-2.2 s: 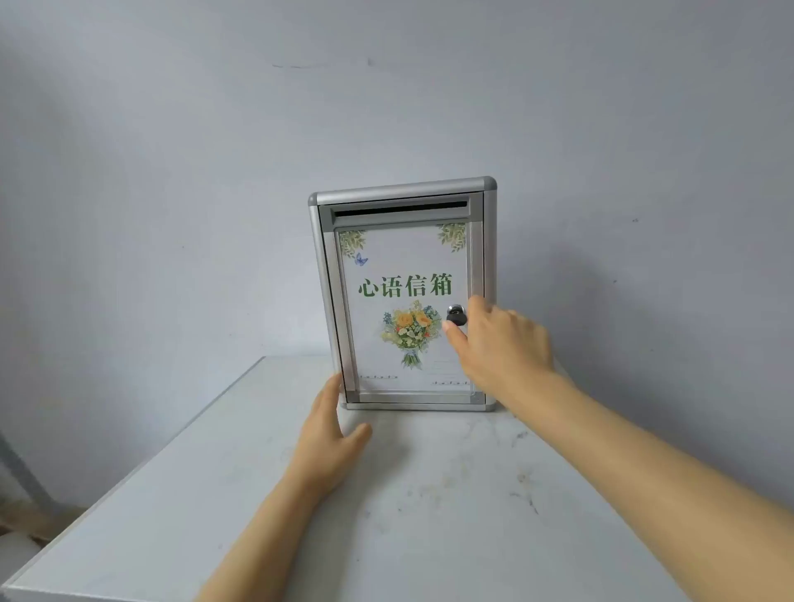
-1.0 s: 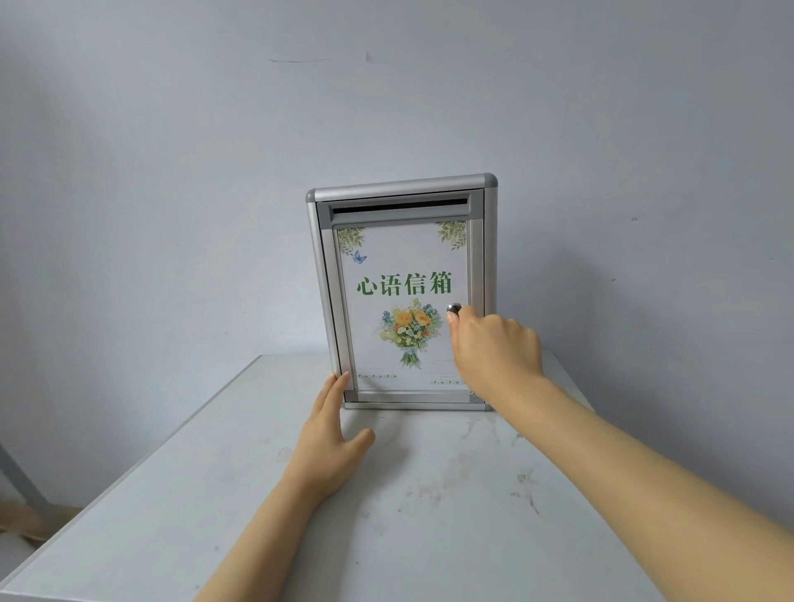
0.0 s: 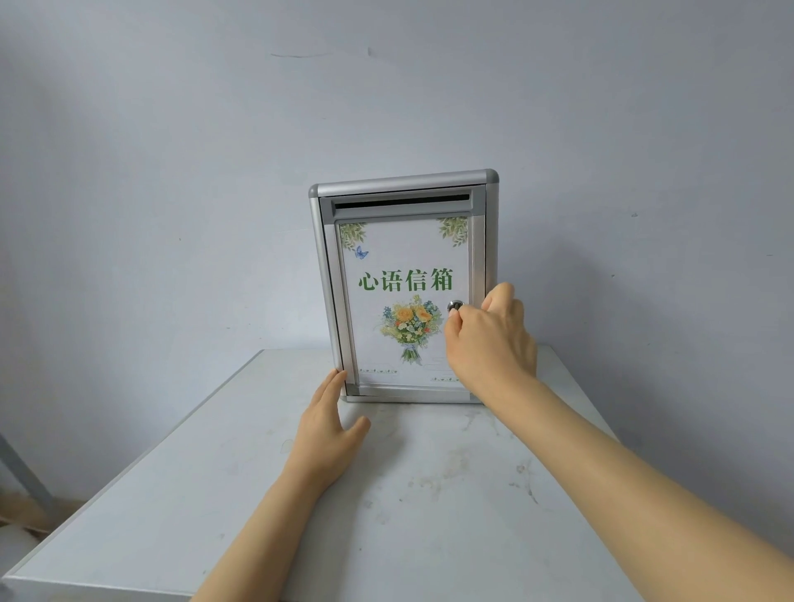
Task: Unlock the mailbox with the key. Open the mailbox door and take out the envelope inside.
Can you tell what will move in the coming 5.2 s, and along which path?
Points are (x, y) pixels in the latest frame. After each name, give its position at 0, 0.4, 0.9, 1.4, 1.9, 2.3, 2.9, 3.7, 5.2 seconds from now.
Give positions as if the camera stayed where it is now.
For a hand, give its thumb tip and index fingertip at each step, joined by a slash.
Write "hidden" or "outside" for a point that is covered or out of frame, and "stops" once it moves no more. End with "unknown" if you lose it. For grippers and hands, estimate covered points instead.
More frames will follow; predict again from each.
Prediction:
small key with black head: (455, 307) (457, 307) (456, 305) (455, 307) (453, 319) (196, 376) stops
white mailbox door with flower print: (406, 298) (406, 298) (406, 298) (406, 299) (404, 304) (400, 313) (382, 325) (353, 334) (286, 338)
left hand: (356, 418)/(347, 367) (354, 413)/(344, 364) (351, 408)/(342, 357) (369, 388)/(348, 330) (421, 375)/(395, 307) (439, 367)/(404, 298) (449, 363)/(397, 295) (396, 391)/(358, 320) (277, 400)/(297, 359)
right hand: (459, 306)/(466, 332) (464, 315)/(466, 328) (455, 300)/(471, 307) (461, 307)/(470, 309) (457, 310)/(468, 319) (467, 328)/(470, 297) (450, 368)/(437, 358) (420, 363)/(428, 335) (415, 293)/(441, 250)

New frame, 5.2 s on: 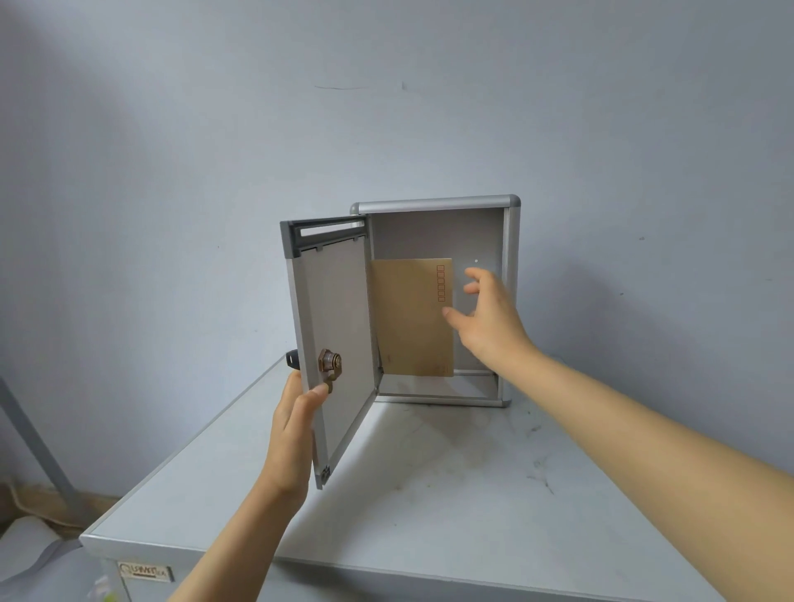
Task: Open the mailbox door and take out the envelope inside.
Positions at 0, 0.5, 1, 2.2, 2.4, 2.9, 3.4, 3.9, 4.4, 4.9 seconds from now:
white mailbox door with flower print: (336, 335) (322, 333) stops
brown paper envelope: (413, 318) (413, 318) (415, 318) (451, 311) (462, 312) (467, 325) (468, 384) (471, 426) (470, 454) (473, 455)
left hand: (328, 388)/(344, 354) (300, 384)/(321, 357) (288, 380)/(307, 357) (340, 380)/(333, 334) (387, 408)/(392, 358) (399, 422)/(391, 373) (362, 436)/(371, 380) (362, 448)/(383, 397) (377, 442)/(378, 407) (381, 448)/(371, 457)
right hand: (445, 301)/(468, 263) (435, 284)/(451, 245) (443, 280)/(443, 255) (521, 280)/(514, 286) (545, 279)/(541, 288) (577, 311)/(571, 320) (570, 396)/(570, 404) (560, 437)/(560, 403) (545, 438)/(550, 425) (543, 440)/(543, 416)

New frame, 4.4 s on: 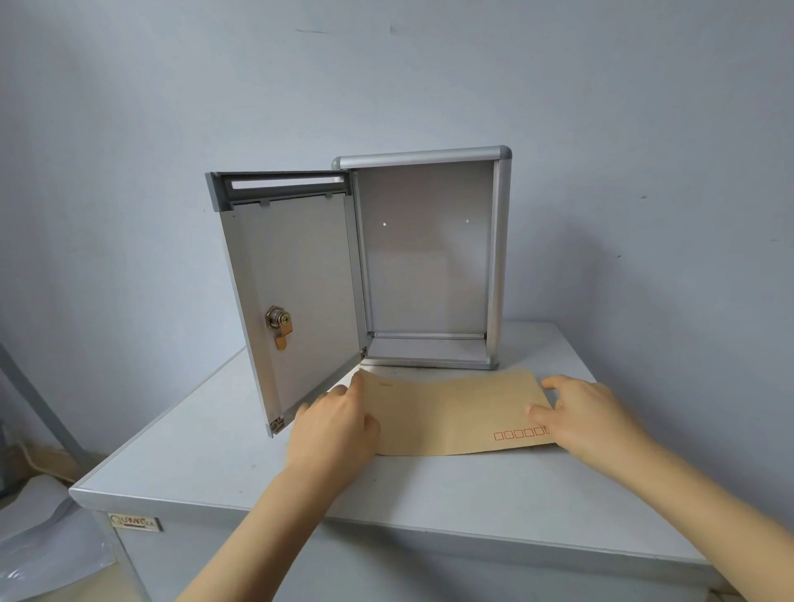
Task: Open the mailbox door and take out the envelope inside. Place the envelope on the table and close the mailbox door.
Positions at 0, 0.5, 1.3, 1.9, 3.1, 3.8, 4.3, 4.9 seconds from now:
white mailbox door with flower print: (294, 292) (294, 292) (294, 292) (294, 292) (333, 295) (385, 289) (405, 278) (419, 272)
left hand: (360, 404)/(362, 370) (364, 409)/(354, 417) (371, 366)/(373, 354) (224, 189)/(230, 127) (290, 286)/(333, 273) (370, 292)/(398, 268) (411, 293)/(434, 268) (449, 292)/(452, 265)
right hand: (529, 400)/(535, 387) (527, 401)/(529, 379) (522, 371)/(525, 361) (489, 277)/(504, 241) (495, 292)/(503, 262) (502, 309)/(509, 266) (496, 315)/(505, 272) (493, 326)/(503, 282)

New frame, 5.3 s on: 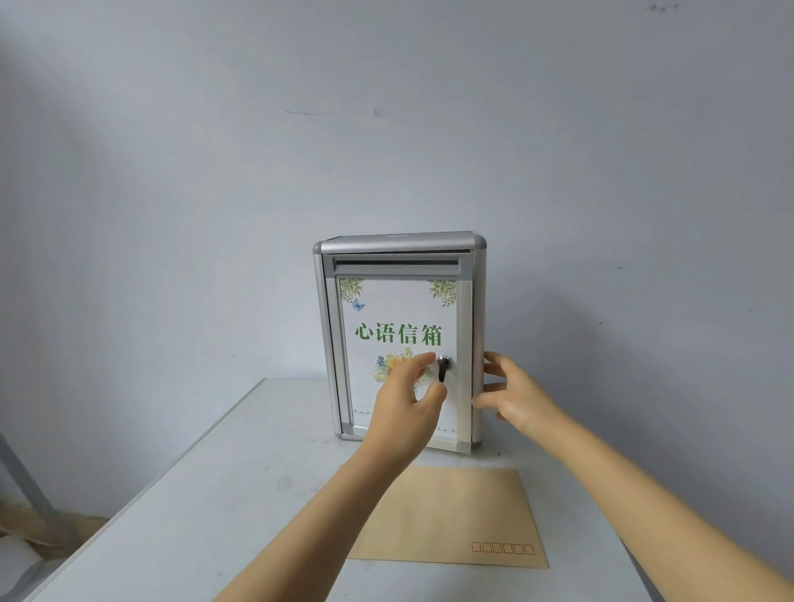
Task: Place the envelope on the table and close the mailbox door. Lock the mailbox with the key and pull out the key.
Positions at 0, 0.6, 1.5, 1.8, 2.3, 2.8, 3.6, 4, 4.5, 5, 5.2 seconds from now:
left hand: (435, 379)/(434, 344) (448, 365)/(436, 360) (447, 348)/(459, 381) (441, 353)/(461, 382) (439, 358)/(462, 374) (441, 360)/(455, 375) (440, 364)/(452, 371) (441, 367)/(456, 371) (447, 358)/(458, 375) stops
right hand: (468, 397)/(477, 353) (465, 359)/(478, 353) (459, 358)/(478, 365) (461, 360)/(480, 369) (460, 361)/(477, 367) (459, 361)/(480, 368) (461, 361)/(482, 374) stops

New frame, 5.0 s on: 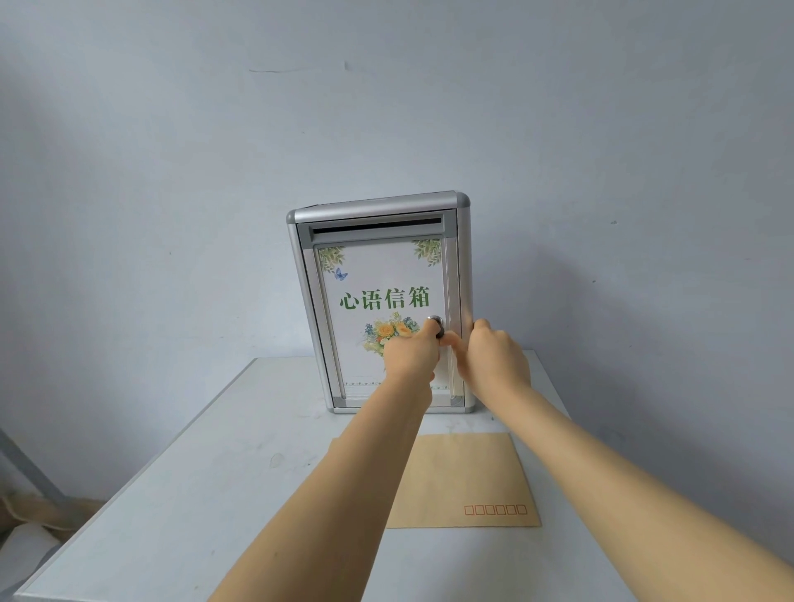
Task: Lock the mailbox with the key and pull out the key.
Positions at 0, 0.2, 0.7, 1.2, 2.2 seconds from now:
small key with black head: (438, 329) (437, 330) (437, 332) (411, 376) (304, 466)
left hand: (438, 329)/(440, 343) (438, 328)/(439, 342) (436, 332)/(443, 339) (409, 366)/(424, 382) (300, 461)/(300, 473)
right hand: (449, 328)/(477, 339) (450, 328)/(477, 338) (452, 328)/(477, 338) (454, 344)/(475, 343) (464, 399)/(489, 369)

